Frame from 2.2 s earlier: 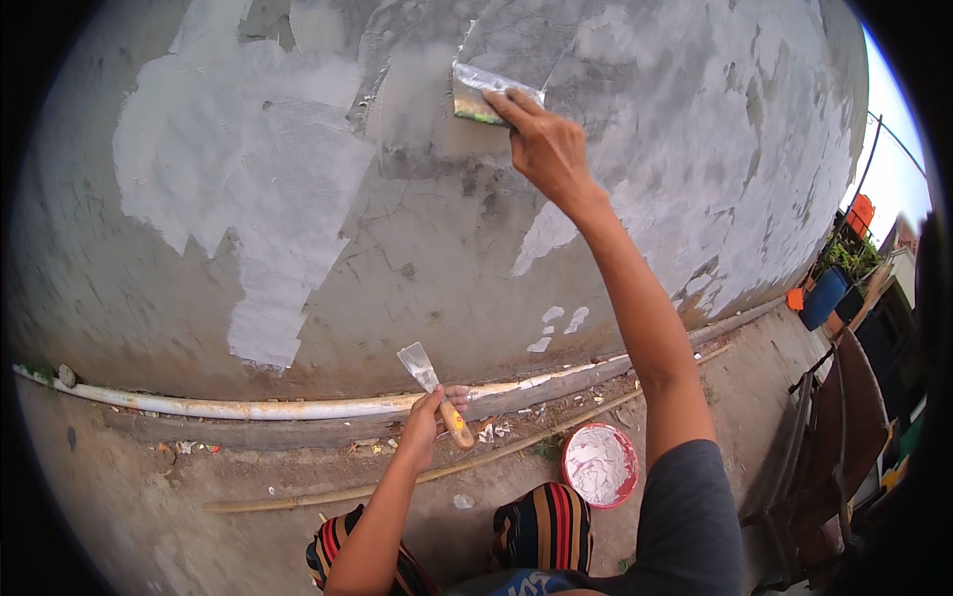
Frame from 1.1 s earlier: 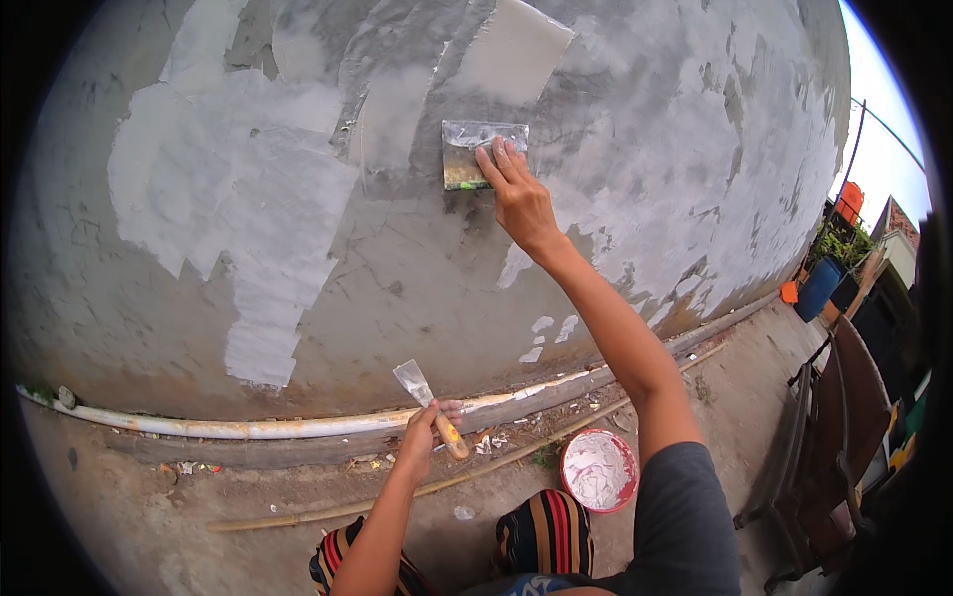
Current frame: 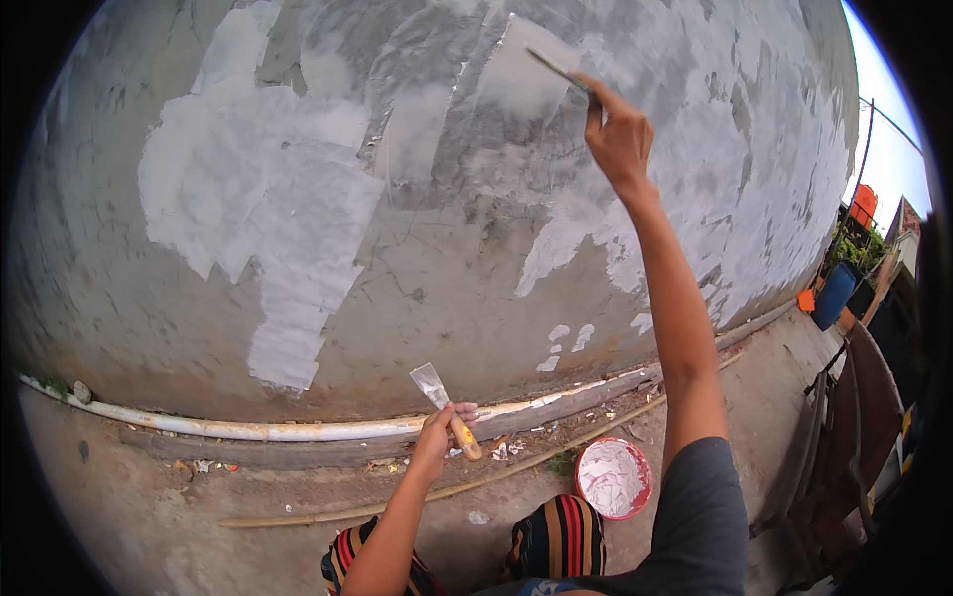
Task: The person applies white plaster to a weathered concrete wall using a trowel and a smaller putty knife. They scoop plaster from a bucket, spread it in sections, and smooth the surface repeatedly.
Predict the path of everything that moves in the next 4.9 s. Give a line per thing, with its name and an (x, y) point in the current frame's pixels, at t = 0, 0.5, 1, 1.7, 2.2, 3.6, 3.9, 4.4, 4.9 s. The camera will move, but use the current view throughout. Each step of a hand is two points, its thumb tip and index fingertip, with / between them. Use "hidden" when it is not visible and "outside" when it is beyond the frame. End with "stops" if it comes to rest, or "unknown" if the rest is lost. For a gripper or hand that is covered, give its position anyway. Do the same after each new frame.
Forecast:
wide metal plastering scraper with green edge: (558, 72) (506, 188) (542, 59) (553, 34) (451, 181) (537, 121) (490, 245) (475, 272) (462, 248)
right hand: (588, 108)/(570, 80) (549, 190)/(523, 171) (550, 80)/(533, 56) (568, 65)/(549, 35) (482, 199)/(451, 177) (565, 159)/(548, 129) (526, 257)/(508, 234) (478, 299)/(473, 269) (468, 280)/(473, 242)

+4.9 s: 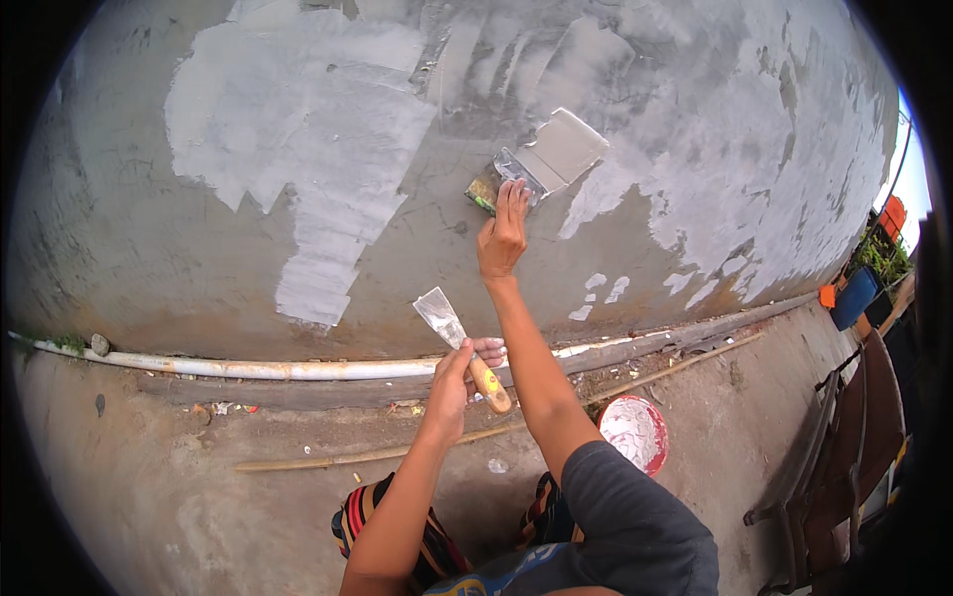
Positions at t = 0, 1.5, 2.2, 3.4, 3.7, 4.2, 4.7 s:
wide metal plastering scraper with green edge: (503, 183) (412, 154) (411, 90) (411, 125) (415, 83) outside (550, 123)
small putty knife with wooden handle: (463, 347) (429, 345) (433, 346) (444, 347) (442, 345) (441, 345) (434, 344)
left hand: (466, 336)/(495, 344) (430, 334)/(462, 340) (432, 335)/(467, 342) (444, 334)/(477, 341) (443, 333)/(477, 341) (441, 333)/(473, 341) (435, 334)/(465, 340)
right hand: (508, 216)/(516, 178) (453, 161)/(422, 132) (441, 110)/(408, 88) (455, 132)/(412, 107) (457, 107)/(410, 83) (507, 38)/outside (562, 171)/(552, 131)

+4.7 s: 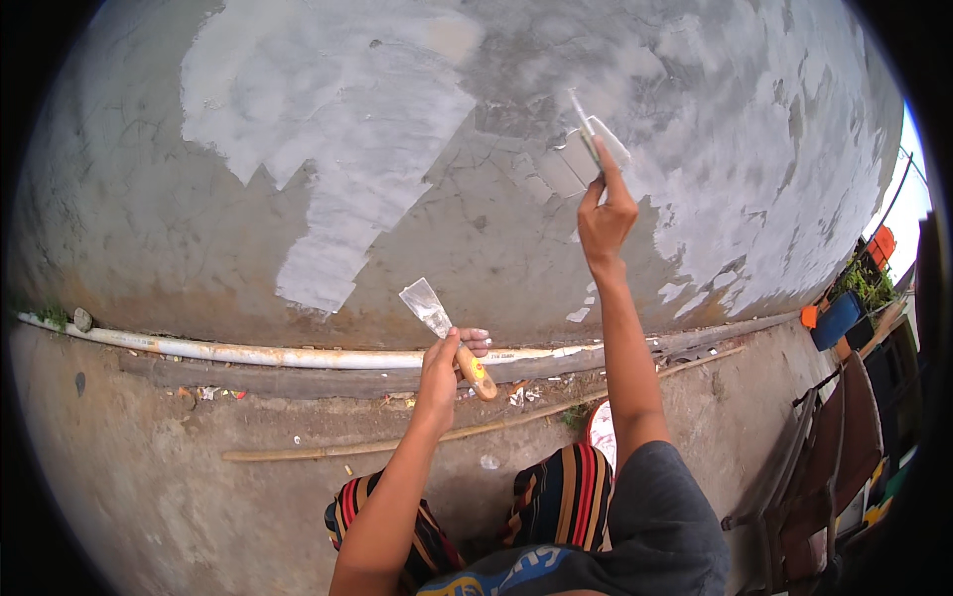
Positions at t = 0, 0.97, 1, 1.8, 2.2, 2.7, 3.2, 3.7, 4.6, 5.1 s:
wide metal plastering scraper with green edge: (588, 131) (574, 153) (556, 156) (602, 191) (564, 204) (468, 227) (628, 158) (532, 252) (657, 187) (603, 163)
small putty knife with wooden handle: (450, 337) (444, 343) (444, 344) (450, 340) (451, 340) (454, 340) (459, 342) stops
left hand: (453, 327)/(480, 335) (446, 333)/(471, 344) (446, 332)/(471, 343) (454, 330)/(478, 339) (453, 328)/(477, 338) (456, 332)/(480, 344) (463, 334)/(485, 344) stops
right hand: (593, 179)/(590, 140) (570, 183)/(585, 149) (552, 183)/(567, 146) (589, 210)/(603, 194) (561, 216)/(573, 194) (475, 261)/(484, 228) (631, 192)/(637, 165) (558, 271)/(553, 244) (648, 207)/(656, 197) (599, 190)/(607, 172)

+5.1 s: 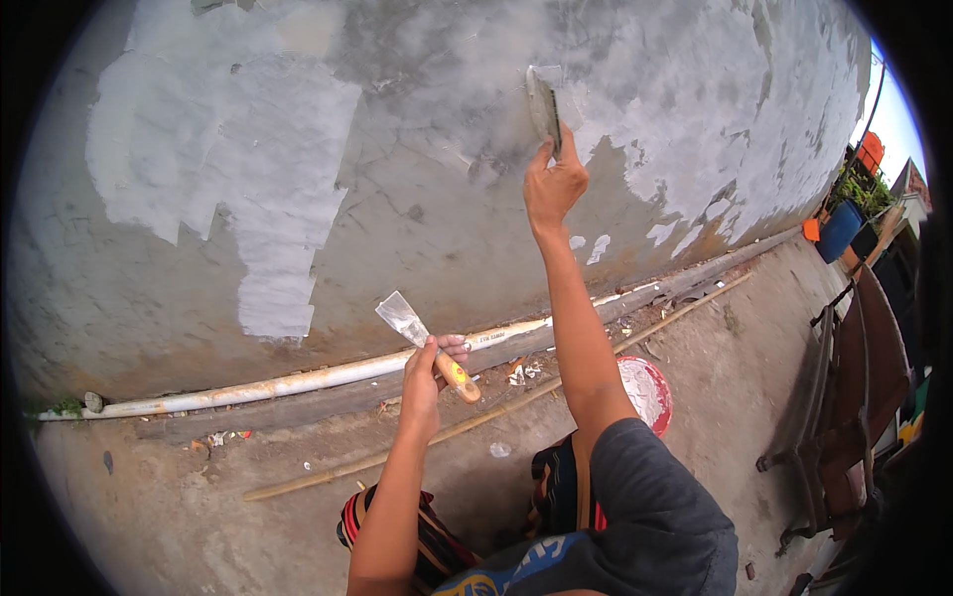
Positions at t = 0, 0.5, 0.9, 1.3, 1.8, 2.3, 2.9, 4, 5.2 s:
wide metal plastering scraper with green edge: (543, 110) (511, 136) (416, 231) (567, 128) (565, 112) (447, 289) (432, 300) (426, 308) (437, 316)
small putty knife with wooden handle: (429, 346) (431, 344) (426, 347) (422, 346) (418, 345) (398, 308) (397, 297) (511, 325) (517, 312)
left hand: (429, 336)/(457, 341) (431, 335)/(460, 340) (427, 335)/(456, 341) (422, 334)/(452, 339) (421, 333)/(446, 334) (427, 326)/(414, 307) (418, 313)/(407, 308) (437, 322)/(436, 323) (447, 332)/(437, 329)
right hand: (546, 142)/(551, 120) (518, 181)/(518, 143) (443, 255)/(430, 222) (566, 150)/(572, 127) (571, 131)/(568, 119) (438, 306)/(444, 288) (437, 343)/(428, 333) (529, 343)/(525, 330) (528, 327)/(526, 315)

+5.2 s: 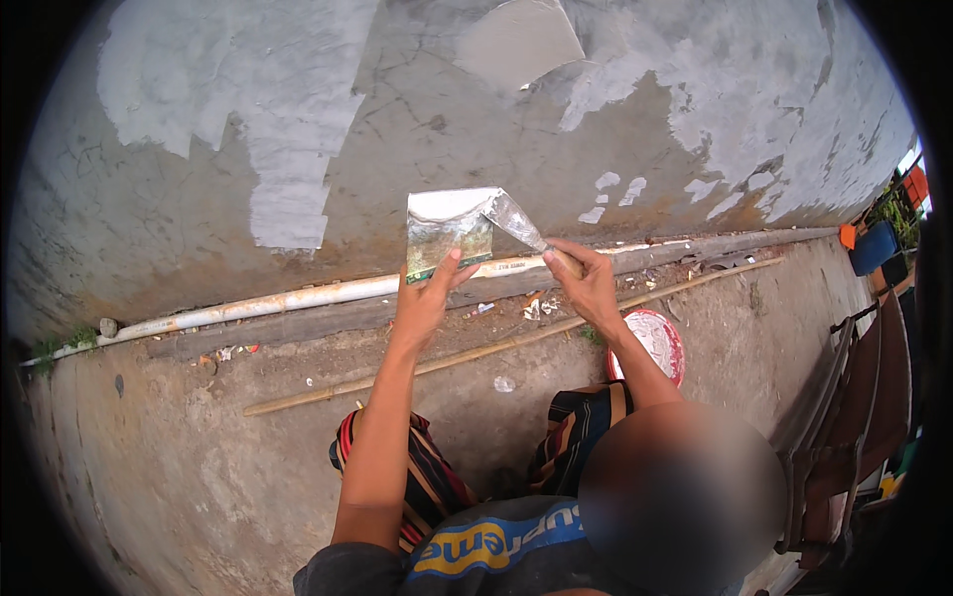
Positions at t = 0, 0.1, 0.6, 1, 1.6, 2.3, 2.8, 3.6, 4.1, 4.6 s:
wide metal plastering scraper with green edge: (450, 234) (451, 236) (461, 248) (485, 274) (426, 229) (428, 232) (415, 228) (447, 236) (434, 211) (458, 208)
small putty knife with wooden handle: (536, 240) (539, 240) (532, 258) (517, 218) (479, 94) (486, 147) (501, 146) (556, 169) (422, 253) (447, 273)
left hand: (456, 250)/(449, 248) (458, 251)/(451, 245) (464, 269)/(452, 262) (473, 288)/(466, 286) (432, 240)/(434, 249) (431, 241)/(442, 246) (412, 242)/(376, 232) (480, 242)/(446, 230) (423, 235)/(422, 206) (463, 263)/(476, 217)
right hand: (545, 257)/(546, 245) (548, 258)/(549, 245) (543, 272)/(544, 254) (533, 238)/(524, 227) (500, 132)/(497, 95) (499, 180)/(485, 147) (522, 177)/(498, 148) (562, 178)/(557, 191) (514, 222)/(502, 203) (479, 259)/(477, 216)

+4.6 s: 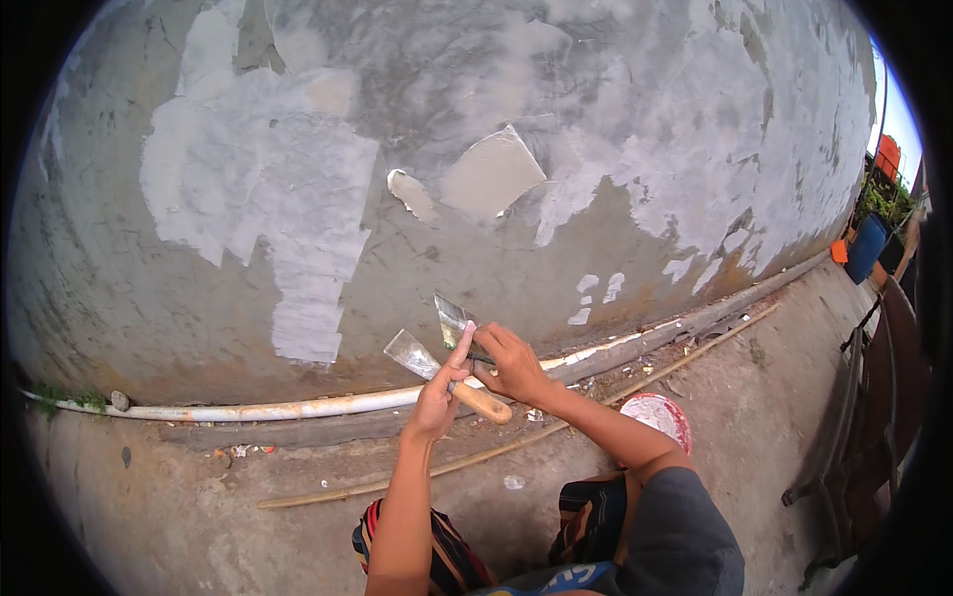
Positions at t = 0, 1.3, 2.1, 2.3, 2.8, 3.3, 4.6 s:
wide metal plastering scraper with green edge: (454, 323) (522, 160) (638, 48) (631, 39) (604, 56) (617, 39) (670, 39)
left hand: (461, 369)/(470, 330) (454, 369)/(490, 335) (452, 370)/(485, 338) (452, 369)/(484, 340) stops
right hand: (476, 366)/(471, 329) (532, 184)/(523, 150) (638, 62)/(641, 50) (634, 50)/(635, 37) (611, 75)/(617, 59) (614, 53)/(621, 41) (671, 47)/(677, 41)

